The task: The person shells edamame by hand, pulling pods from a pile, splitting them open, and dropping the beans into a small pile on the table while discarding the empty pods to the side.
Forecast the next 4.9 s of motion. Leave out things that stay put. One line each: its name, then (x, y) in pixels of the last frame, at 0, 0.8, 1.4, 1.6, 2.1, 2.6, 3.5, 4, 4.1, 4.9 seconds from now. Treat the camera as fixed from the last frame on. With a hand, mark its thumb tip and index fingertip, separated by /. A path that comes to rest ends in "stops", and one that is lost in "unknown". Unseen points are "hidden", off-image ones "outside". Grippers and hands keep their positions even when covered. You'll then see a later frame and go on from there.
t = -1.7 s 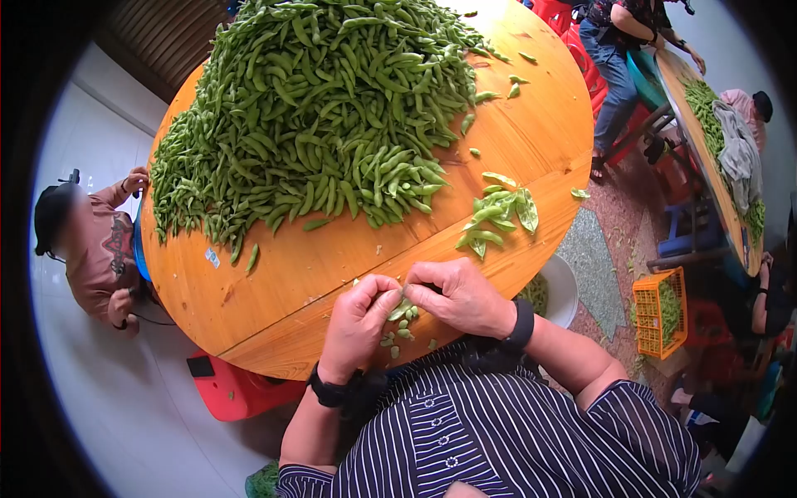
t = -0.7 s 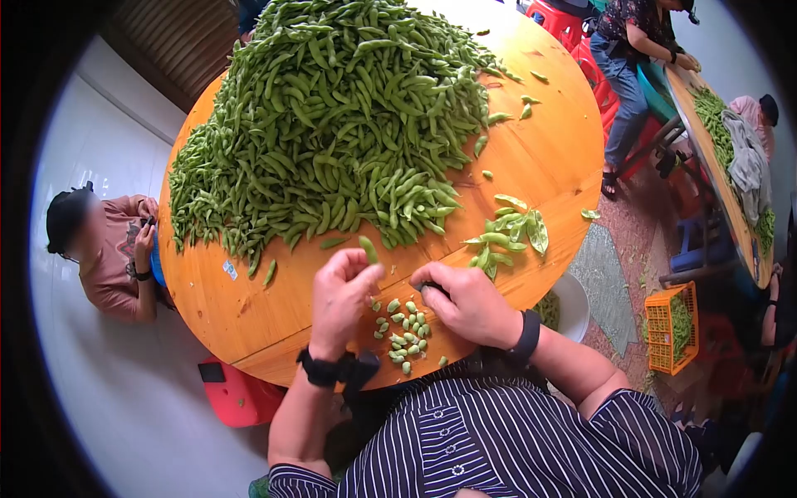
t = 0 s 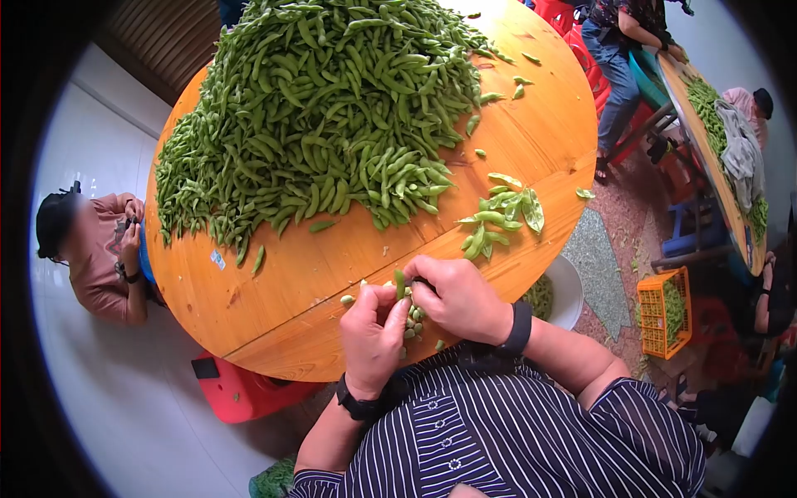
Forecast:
small black knife: (422, 283) (431, 271) (422, 282) (422, 286) (421, 285) (424, 280) (442, 304) (427, 278) (428, 277) (450, 266)
green edamame pod: (400, 284) (407, 284) (395, 286) (402, 290) (402, 292) (401, 296) (401, 286) (404, 292) (400, 291) (428, 285)
left hand: (406, 301)/(396, 298) (399, 298)/(401, 288) (394, 294)/(389, 276) (401, 301)/(392, 294) (408, 305)/(394, 296) (402, 309)/(403, 303) (389, 278)/(400, 278) (409, 295)/(408, 294) (409, 297)/(407, 298) (403, 301)/(403, 292)
right hand: (417, 283)/(411, 275) (425, 275)/(414, 265) (415, 286)/(409, 279) (416, 289)/(411, 282) (413, 285)/(407, 278) (414, 290)/(400, 290) (414, 269)/(407, 270) (408, 283)/(411, 281) (407, 284)/(412, 284) (437, 272)/(438, 266)

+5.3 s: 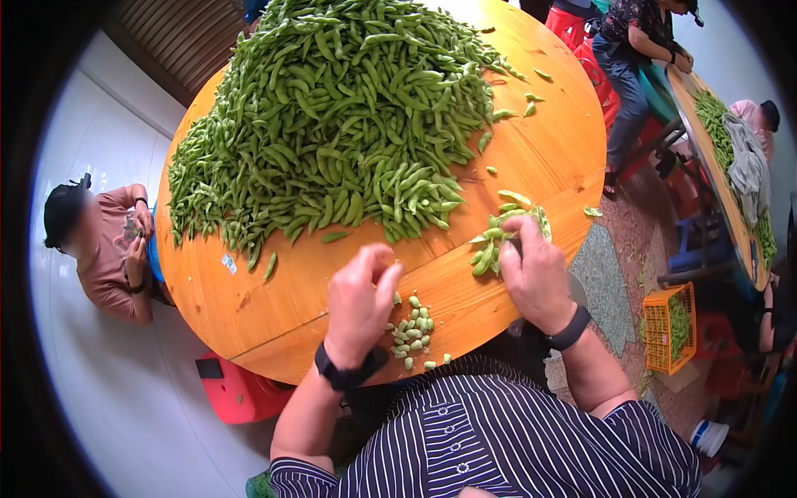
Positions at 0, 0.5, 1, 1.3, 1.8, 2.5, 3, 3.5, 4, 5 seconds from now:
small black knife: (512, 242) (440, 288) (437, 289) (438, 292) (440, 298) (442, 304) (447, 300) (451, 312) (463, 282) (449, 296)
green edamame pod: hidden (380, 250) (417, 289) (420, 295) (421, 302) (422, 306) (422, 310) (425, 317) hidden hidden
green edamame pod: hidden (400, 252) (400, 252) (400, 252) (400, 252) (400, 252) (400, 252) (400, 252) (401, 256) (420, 302)
left hand: (398, 268)/(388, 258) (381, 258)/(375, 254) (414, 299)/(409, 295) (416, 304)/(409, 296) (419, 306)/(411, 303) (416, 304)/(416, 296) (411, 306)/(413, 298) (414, 313)/(416, 302) (400, 261)/(394, 250) (418, 309)/(413, 306)
right hand: (508, 245)/(510, 229) (434, 292)/(424, 283) (429, 292)/(425, 283) (430, 295)/(428, 285) (429, 303)/(423, 303) (434, 306)/(428, 296) (430, 305)/(427, 309) (436, 318)/(436, 315) (468, 284)/(463, 274) (430, 301)/(429, 294)

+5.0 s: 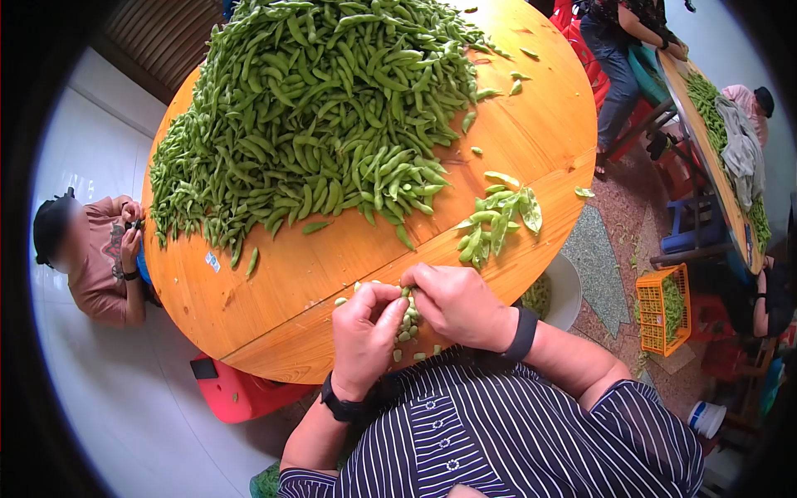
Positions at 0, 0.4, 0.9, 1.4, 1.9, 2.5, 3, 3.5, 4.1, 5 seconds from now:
small black knife: (435, 285) (429, 290) (427, 294) (431, 300) (440, 296) (435, 291) (430, 286) (432, 292) (436, 292) (444, 287)
green edamame pod: (405, 293) (407, 299) (402, 304) (410, 300) (414, 301) (474, 248) hidden hidden hidden hidden
green edamame pod: (405, 237) (405, 237) (405, 237) (405, 237) (405, 237) (399, 251) (408, 289) (411, 296) (411, 298) (417, 300)
left hand: (403, 299)/(397, 297) (405, 309)/(397, 298) (388, 297)/(400, 304) (405, 305)/(402, 302) (404, 305)/(407, 293) (387, 257)/(391, 238) (404, 297)/(403, 291) (410, 308)/(401, 301) (407, 303)/(400, 300) (409, 305)/(410, 299)
right hand: (415, 291)/(415, 283) (418, 293)/(410, 290) (417, 300)/(411, 298) (420, 304)/(418, 302) (432, 297)/(434, 297) (485, 259)/(481, 249) (422, 290)/(416, 275) (422, 296)/(418, 288) stops

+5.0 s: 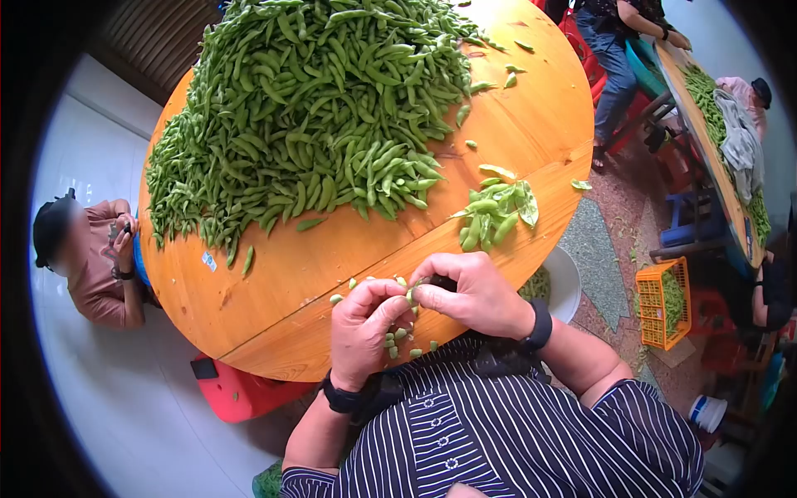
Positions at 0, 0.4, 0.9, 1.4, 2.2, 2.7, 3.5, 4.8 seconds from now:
small black knife: (438, 283) (431, 282) (421, 288) (425, 292) (447, 266) (422, 273) (421, 280) hidden
left hand: (403, 301)/(404, 295) (409, 304)/(396, 296) (381, 294)/(392, 297) (391, 302)/(395, 292) (401, 259)/(393, 243) (386, 247)/(374, 242) (400, 301)/(391, 296) (390, 301)/(396, 301)
right hand: (418, 292)/(416, 286) (413, 289)/(413, 289) (409, 295)/(408, 292) (416, 292)/(425, 289) (456, 267)/(450, 262) (425, 277)/(421, 269) (410, 284)/(403, 277) (412, 299)/(408, 305)

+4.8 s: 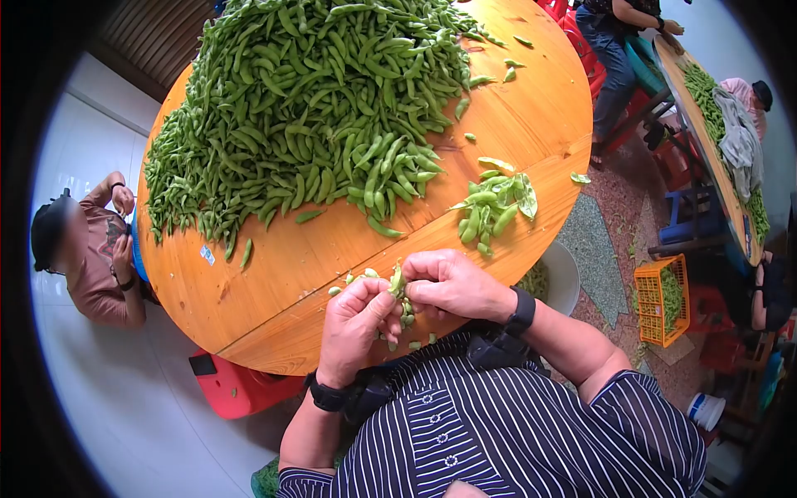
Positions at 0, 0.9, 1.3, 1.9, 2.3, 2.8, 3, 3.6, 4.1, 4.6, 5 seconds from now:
small black knife: hidden (413, 278) (416, 279) (422, 269) (417, 271) (416, 274) (422, 265) (423, 273) (437, 282) (437, 288) (429, 270)
left hand: (389, 293)/(395, 293) (401, 304)/(386, 298) (394, 298)/(397, 293) (389, 294)/(402, 290) (405, 295)/(399, 289) (391, 283)/(398, 295) (379, 282)/(390, 288) (407, 304)/(396, 288) (406, 300)/(398, 296) (393, 293)/(400, 291) (389, 285)/(399, 281)
right hand: (411, 290)/(407, 297) (403, 291)/(402, 294) (406, 292)/(405, 286) (403, 277)/(403, 278) (402, 281)/(401, 284) (402, 288)/(401, 290) (409, 278)/(409, 280) (405, 281)/(407, 278) (402, 273)/(413, 277) (403, 263)/(412, 269) (407, 273)/(421, 271)

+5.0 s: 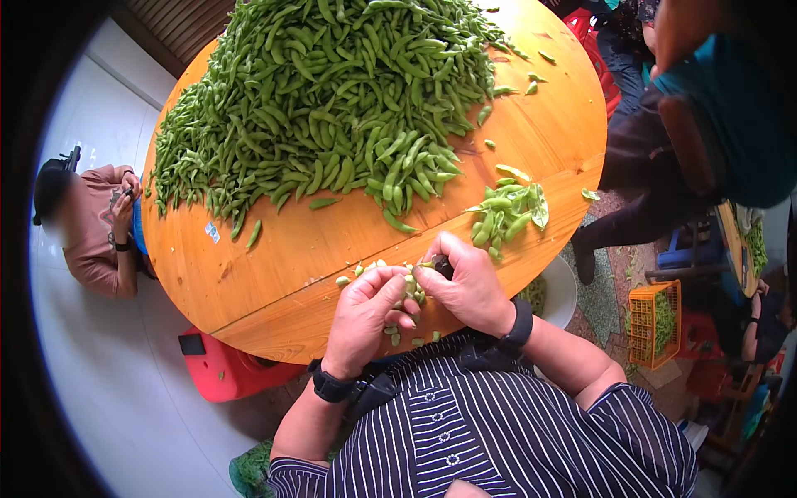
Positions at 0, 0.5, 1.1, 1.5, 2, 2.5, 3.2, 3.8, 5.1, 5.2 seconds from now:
green edamame pod: (398, 223) (398, 223) (398, 223) (398, 223) (388, 242) (416, 266) (419, 272) (417, 274) (412, 271) (410, 272)
left hand: (401, 278)/(411, 276) (401, 282)/(406, 270) (407, 292)/(413, 275) (409, 284)/(409, 272) (385, 253)/(383, 242) (412, 276)/(411, 273) (418, 286)/(412, 283) (418, 288)/(410, 278) (412, 276)/(409, 270) (405, 278)/(405, 270)
right hand: (421, 269)/(434, 268) (419, 275)/(431, 271) (416, 285)/(415, 276) (517, 217)/(533, 195) (447, 276)/(440, 269) (436, 276)/(427, 268) (432, 273)/(425, 264) (430, 276)/(426, 270) (424, 282)/(424, 278) (424, 281)/(425, 278)

